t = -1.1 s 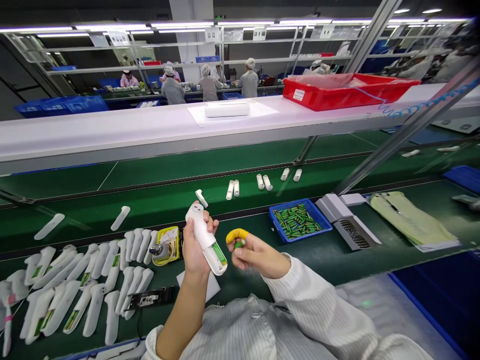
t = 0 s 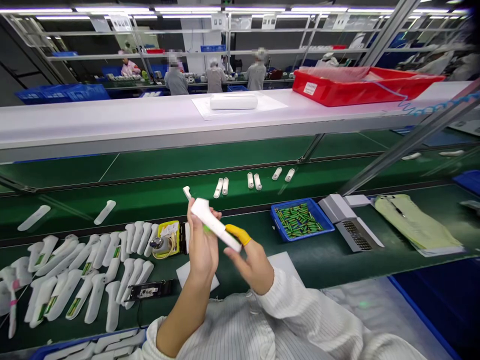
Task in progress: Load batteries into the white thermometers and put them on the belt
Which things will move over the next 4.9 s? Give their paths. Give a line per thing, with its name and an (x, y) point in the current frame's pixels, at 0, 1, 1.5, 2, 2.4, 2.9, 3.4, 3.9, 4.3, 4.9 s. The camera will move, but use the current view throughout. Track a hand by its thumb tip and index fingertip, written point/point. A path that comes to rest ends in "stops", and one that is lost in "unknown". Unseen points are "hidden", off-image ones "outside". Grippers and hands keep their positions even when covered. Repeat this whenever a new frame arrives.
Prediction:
white thermometer: (215, 225) (202, 189) (196, 185) (190, 180) stops
white thermometer: (277, 173) (277, 173) (277, 173) (277, 173) (277, 173) (277, 173) (247, 173) (239, 198) (237, 217) (216, 246)
white thermometer: (218, 187) (218, 187) (210, 188) (203, 190) (235, 223) (244, 230) stops
white thermometer: (225, 186) (225, 186) (217, 188) (210, 190) (243, 225) (251, 229) stops
white thermometer: (251, 180) (251, 180) (252, 199) (254, 218) (256, 224) stops
white thermometer: (257, 181) (257, 181) (261, 200) (264, 220) (269, 233) stops
green battery: hidden hidden hidden hidden hidden hidden hidden hidden (259, 223) (227, 261)
left hand: (195, 212)/(202, 202) (201, 195)/(200, 193) unknown
right hand: (227, 250)/(225, 231) (241, 202)/(239, 200) (235, 191)/(233, 188) (261, 234)/(253, 232) (287, 225)/(286, 220) (278, 218)/(284, 212) (282, 223)/(281, 224) (286, 208)/(283, 209) (264, 224)/(256, 217) (222, 260)/(230, 251)

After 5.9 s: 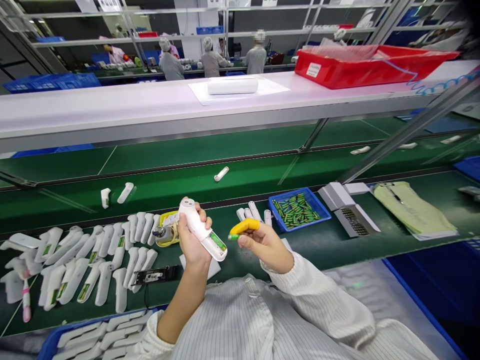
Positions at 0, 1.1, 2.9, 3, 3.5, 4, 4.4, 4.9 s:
white thermometer: (202, 229) (228, 202) (190, 188) stops
white thermometer: (221, 173) (221, 173) (199, 187) (204, 193) (214, 220) (214, 235) (210, 232) (206, 223)
green battery: hidden hidden hidden (292, 202) (228, 231) (225, 249) (225, 244) hidden
green battery: hidden hidden hidden hidden (237, 226) (244, 236) (249, 244) hidden
left hand: (184, 210)/(189, 203) (227, 206)/(230, 195) (192, 175)/(191, 171) (193, 178)/(195, 175) (198, 196)/(205, 193) (199, 211)/(206, 202) (191, 208)/(196, 202) (189, 207)/(194, 202)
right hand: (238, 235)/(234, 235) (239, 219)/(233, 222) (288, 203)/(289, 203) (285, 201)/(286, 200) (230, 233)/(235, 240) (223, 263)/(230, 256) (243, 227)/(244, 228) (222, 247)/(218, 231)

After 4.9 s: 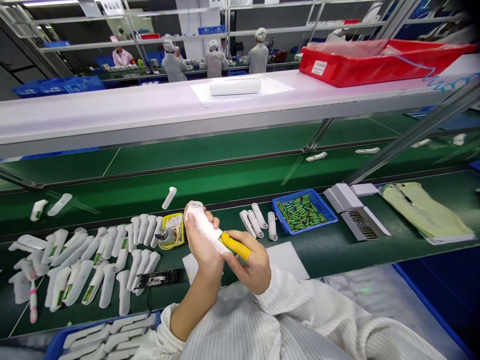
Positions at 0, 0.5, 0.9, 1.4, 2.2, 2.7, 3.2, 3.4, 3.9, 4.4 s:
white thermometer: (208, 229) (229, 216) (236, 208) (209, 188) (191, 188) stops
white thermometer: (247, 223) (247, 223) (247, 223) (247, 223) (240, 221) (220, 221) (216, 233) (223, 237) (216, 234) (223, 233)
green battery: hidden hidden hidden hidden hidden (256, 233) (229, 248) (235, 257) (230, 250) hidden
green battery: hidden hidden hidden hidden hidden (266, 220) (240, 262) (243, 258) (251, 243) (239, 244)
left hand: (191, 213)/(195, 207) (225, 213)/(225, 199) (226, 198)/(235, 199) (212, 191)/(209, 187) (236, 223)/(237, 217) (208, 197)/(218, 190) (201, 208)/(215, 197) (211, 212)/(229, 203) (206, 213)/(212, 200) (221, 217)/(219, 211)
right hand: (225, 255)/(221, 238) (243, 233)/(236, 228) (250, 221)/(238, 231) (290, 222)/(293, 217) (295, 206)/(295, 210) (259, 221)/(257, 223) (234, 257)/(231, 263) (228, 264)/(231, 252) (252, 240)/(248, 239) (236, 256)/(234, 238)

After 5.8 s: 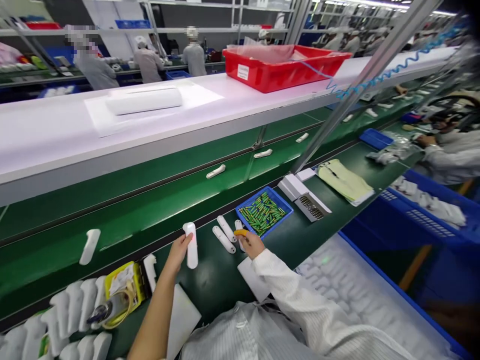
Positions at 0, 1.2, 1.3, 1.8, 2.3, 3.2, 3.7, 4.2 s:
white thermometer: (191, 245) (149, 227) stops
white thermometer: (216, 171) (206, 179) (206, 180) (189, 237) (178, 325) (173, 321) (181, 297) (188, 283)
green battery: hidden hidden hidden (247, 223) (216, 320) (197, 355) (192, 333) hidden

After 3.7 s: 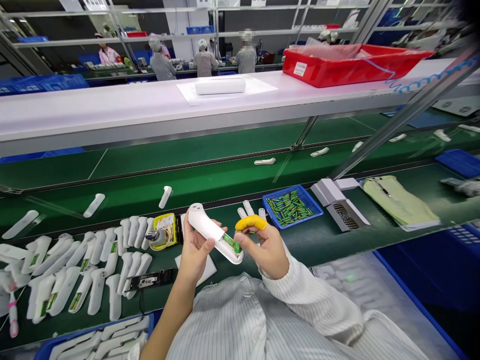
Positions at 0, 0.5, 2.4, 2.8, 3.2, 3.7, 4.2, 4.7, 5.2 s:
white thermometer: (215, 233) (219, 230) (184, 196) stops
white thermometer: (264, 161) (264, 161) hidden (239, 170) (228, 188) (225, 214) (218, 225) (216, 228) (218, 229)
green battery: hidden hidden hidden hidden hidden (244, 215) (237, 231) (231, 233) hidden
green battery: hidden hidden hidden hidden hidden hidden (250, 227) (237, 241) hidden
left hand: (213, 237)/(194, 207) (218, 231)/(199, 212) (236, 173)/(236, 169) (242, 171)/(239, 169) (238, 183)/(232, 181) (229, 209)/(220, 193) (226, 226)/(200, 196) (221, 229)/(196, 203) (219, 230)/(196, 211)
right hand: (234, 234)/(235, 231) (230, 243)/(226, 231) (281, 219)/(274, 218) (281, 207)/(277, 208) (271, 198)/(271, 202) (254, 224)/(245, 222) (243, 231)/(242, 229) (237, 229)/(236, 231) (232, 244)/(224, 231)

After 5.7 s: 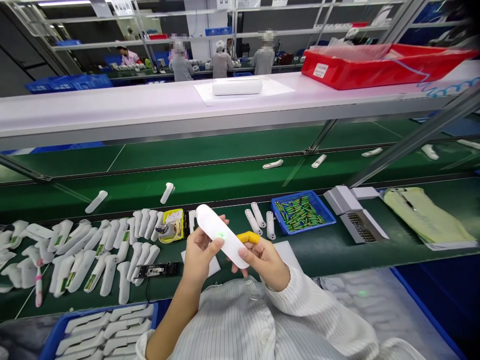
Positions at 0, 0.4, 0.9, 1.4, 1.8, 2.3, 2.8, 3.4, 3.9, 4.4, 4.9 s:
white thermometer: (222, 236) (225, 233) (208, 199) (191, 197) stops
white thermometer: (272, 164) (272, 164) (272, 164) (272, 164) (263, 160) (261, 166) (254, 178) (227, 202) (223, 211) (230, 221) (235, 219)
green battery: hidden hidden hidden hidden hidden (293, 211) (273, 216) (236, 231) (236, 233) (236, 235) hidden
left hand: (222, 238)/(222, 224) (219, 217)/(231, 213) (217, 199)/(215, 192) (239, 178)/(240, 172) (253, 173)/(251, 166) (255, 190)/(250, 189) (235, 200)/(238, 193) (225, 226)/(201, 194) (225, 228)/(200, 195) (227, 231)/(203, 199) (226, 226)/(204, 201)
right hand: (237, 249)/(230, 246) (247, 238)/(236, 241) (288, 223)/(289, 220) (283, 225)/(282, 225) (287, 223)/(283, 224) (296, 204)/(290, 206) (278, 206)/(275, 211) (242, 240)/(243, 242) unknown

